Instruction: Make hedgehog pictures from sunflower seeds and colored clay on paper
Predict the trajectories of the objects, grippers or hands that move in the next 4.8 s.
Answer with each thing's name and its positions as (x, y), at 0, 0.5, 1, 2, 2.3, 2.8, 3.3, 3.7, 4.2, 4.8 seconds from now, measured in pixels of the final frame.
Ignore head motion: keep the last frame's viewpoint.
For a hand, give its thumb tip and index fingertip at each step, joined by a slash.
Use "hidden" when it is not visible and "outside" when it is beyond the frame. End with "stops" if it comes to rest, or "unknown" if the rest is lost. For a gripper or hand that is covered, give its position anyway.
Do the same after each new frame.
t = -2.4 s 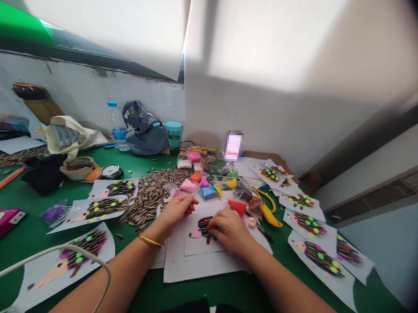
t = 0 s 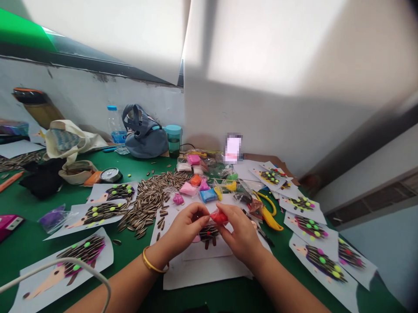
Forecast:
bag of red clay: (219, 217) (219, 218) (220, 221) (217, 222) (215, 223) (217, 221) (235, 207) (239, 210) stops
bag of yellow clay: (231, 186) (231, 186) (231, 186) (231, 186) (231, 186) (231, 186) (231, 186) (231, 185) (233, 181) (221, 210)
left hand: (210, 218)/(208, 217) (209, 217)/(205, 218) (208, 218)/(215, 217) (213, 220)/(215, 221) (210, 224)/(215, 224) (211, 221)/(212, 230) (206, 215)/(210, 210) (205, 212)/(208, 215) (204, 210)/(207, 214) (205, 212)/(207, 208)
right hand: (219, 222)/(216, 205) (216, 228)/(215, 209) (219, 223)/(215, 210) (218, 226)/(212, 215) (217, 226)/(210, 215) (216, 226)/(211, 212) (232, 209)/(230, 200) (232, 189)/(232, 187) (236, 183)/(236, 182) (224, 211)/(221, 213)

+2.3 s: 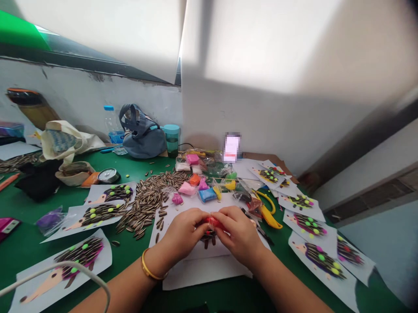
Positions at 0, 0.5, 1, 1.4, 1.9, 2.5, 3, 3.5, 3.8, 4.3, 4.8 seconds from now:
bag of red clay: (214, 223) (217, 220) (235, 207) (239, 209) stops
bag of yellow clay: (230, 184) (230, 184) (230, 184) (230, 184) (232, 180) (219, 209) (217, 220) (221, 218) (214, 217) (216, 218) (218, 219)
left hand: (210, 224)/(214, 223) (210, 220)/(211, 229) (205, 214)/(209, 210) (204, 212)/(208, 215) (203, 210)/(206, 214) (204, 212)/(206, 207) (206, 219)/(206, 220) (209, 220)/(211, 222) (209, 219)/(209, 221) (209, 221)/(211, 220) (210, 221)/(214, 220)
right hand: (216, 225)/(210, 215) (215, 226)/(210, 211) (232, 208)/(229, 200) (231, 188)/(231, 186) (235, 182)/(235, 181) (223, 210)/(221, 213) (216, 224)/(211, 210) (216, 226)/(215, 209) (218, 221)/(211, 216) (219, 223)/(211, 211) (217, 225)/(213, 212)

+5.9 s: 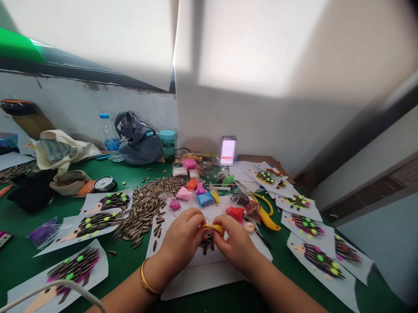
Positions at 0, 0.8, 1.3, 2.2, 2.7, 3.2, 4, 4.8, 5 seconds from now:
bag of yellow clay: (216, 229) (220, 224) (220, 224) (223, 196) stops
piece of yellow clay: hidden (204, 219) (192, 217) (201, 222) (207, 225) hidden hidden hidden hidden
left hand: (206, 226)/(205, 227) (202, 223)/(207, 219) (198, 217)/(199, 214) (201, 217)/(205, 217) (214, 227)/(216, 232) unknown
right hand: (216, 231)/(213, 229) (219, 227)/(215, 224) (217, 226)/(215, 224) (225, 204)/(221, 191) (203, 240)/(204, 209) (188, 284)/(189, 222) (198, 250)/(196, 215) (212, 233)/(207, 229) (213, 231)/(208, 229)

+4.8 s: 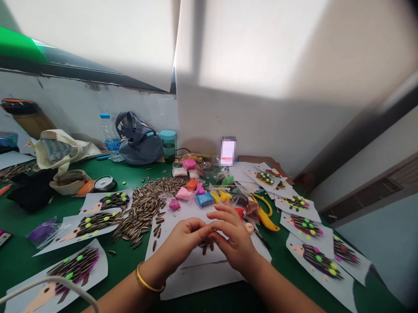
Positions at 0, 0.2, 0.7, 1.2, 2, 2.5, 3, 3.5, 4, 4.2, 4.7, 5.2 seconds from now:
small yellow clay ball: hidden hidden (213, 232) (213, 226) (214, 219) (212, 228) hidden hidden hidden hidden (182, 240) (201, 232)
piece of yellow clay: hidden hidden (203, 229) (209, 228) hidden hidden (195, 215) (190, 208) (196, 213) (192, 209) (192, 208) (202, 217)
left hand: (215, 227)/(212, 238) (215, 228)/(211, 232) (214, 229)/(208, 232) (210, 229)/(212, 231) (206, 217)/(208, 219) (204, 216)/(205, 220) (200, 217)/(201, 211) (170, 202)/(195, 200) (174, 204)/(199, 202) (170, 202)/(197, 200) (172, 202)/(199, 200) (181, 204)/(205, 206)
right hand: (212, 233)/(207, 229) (213, 231)/(208, 229) (214, 232)/(210, 233) (214, 229)/(209, 230) (217, 223)/(213, 217) (214, 228)/(211, 231) (205, 240)/(199, 240) (178, 300)/(178, 238) (180, 295)/(180, 233) (182, 293)/(179, 236) (183, 283)/(179, 239) (194, 252)/(186, 257)

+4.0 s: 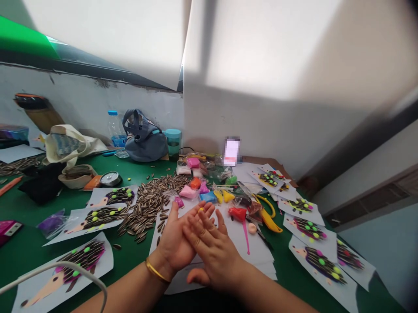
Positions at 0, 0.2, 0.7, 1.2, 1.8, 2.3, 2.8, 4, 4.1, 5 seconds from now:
small yellow clay ball: hidden hidden (186, 236) (205, 229) (222, 222) (217, 226) stops
piece of yellow clay: (201, 210) (196, 206) (196, 206) (206, 214) (184, 202) (185, 205) (185, 205) (185, 206) (186, 206) hidden
left hand: (179, 200)/(203, 200) (175, 199)/(201, 198) (177, 199)/(203, 198) (185, 202)/(210, 204) (169, 195)/(188, 194) (172, 196)/(189, 196) (173, 197)/(189, 197) (173, 197)/(190, 197) (173, 197)/(190, 197) (201, 208)/(199, 208)
right hand: (184, 289)/(185, 229) (187, 287)/(184, 232) (187, 277)/(184, 235) (199, 248)/(190, 253) (224, 223)/(221, 221) (220, 226)/(217, 226) (217, 226)/(216, 226) (218, 225)/(215, 227) (218, 225)/(215, 227) (220, 222)/(216, 211)

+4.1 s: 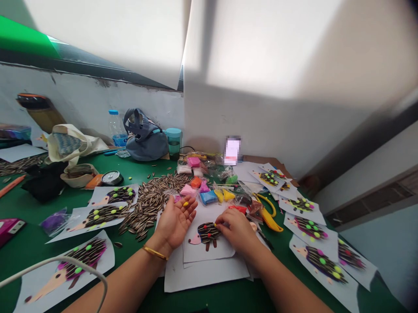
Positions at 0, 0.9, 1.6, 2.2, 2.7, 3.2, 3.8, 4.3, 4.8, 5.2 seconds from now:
piece of yellow clay: (186, 204) hidden hidden (215, 219) hidden hidden (213, 223) (209, 218) hidden hidden
small yellow clay bit: hidden hidden hidden hidden hidden hidden hidden (216, 217) (215, 222) (213, 226)
left hand: (174, 195)/(190, 196) (201, 207)/(199, 207) (183, 199)/(213, 200) (190, 199)/(217, 203) (219, 223)/(219, 231) (219, 223)/(215, 233) (217, 224)/(214, 227) (212, 216)/(215, 219) (211, 213)/(212, 215) (210, 214)/(210, 209)
right hand: (218, 224)/(215, 225) (220, 221)/(216, 210) (198, 260)/(202, 211) (222, 222)/(215, 216) (217, 227)/(212, 225) (218, 226)/(214, 226) (219, 225)/(214, 224) (221, 222)/(212, 216) (225, 218)/(218, 212) (216, 226)/(210, 223)

